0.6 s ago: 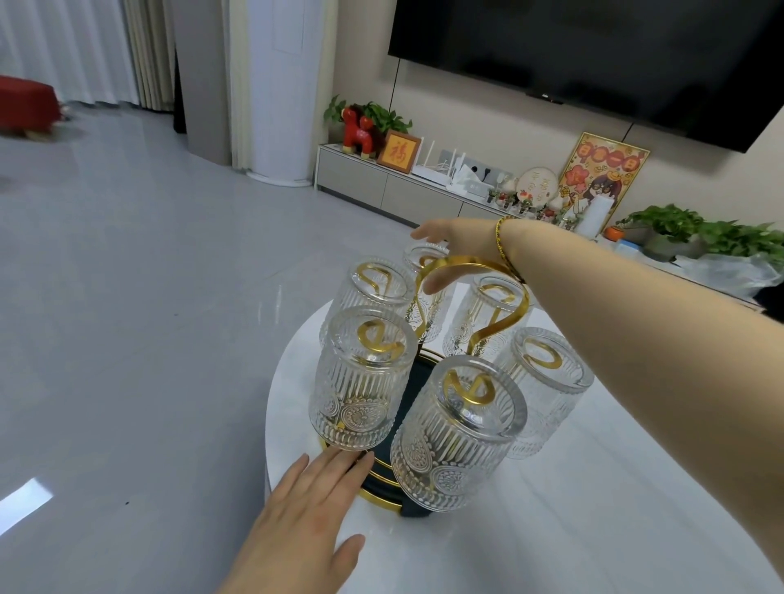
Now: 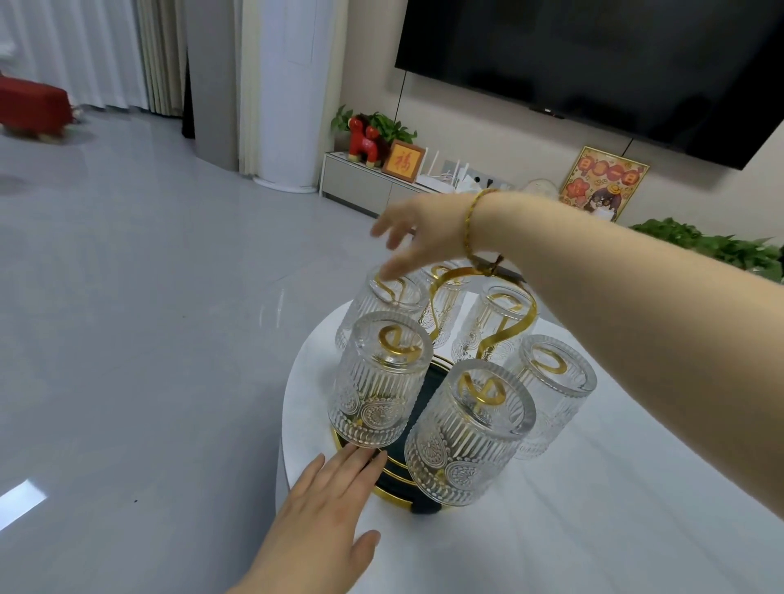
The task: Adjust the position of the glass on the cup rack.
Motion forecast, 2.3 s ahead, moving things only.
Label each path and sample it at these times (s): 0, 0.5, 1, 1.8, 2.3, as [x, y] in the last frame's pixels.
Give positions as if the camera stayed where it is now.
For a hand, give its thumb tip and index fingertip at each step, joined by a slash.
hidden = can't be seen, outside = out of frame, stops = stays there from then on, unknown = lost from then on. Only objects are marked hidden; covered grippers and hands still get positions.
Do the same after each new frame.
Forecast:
left hand: outside/[391, 479] outside/[381, 492] stops
right hand: [370, 276]/[366, 237] [361, 305]/[357, 260] [349, 300]/[352, 256] [382, 384]/[373, 299] [401, 363]/[403, 289]

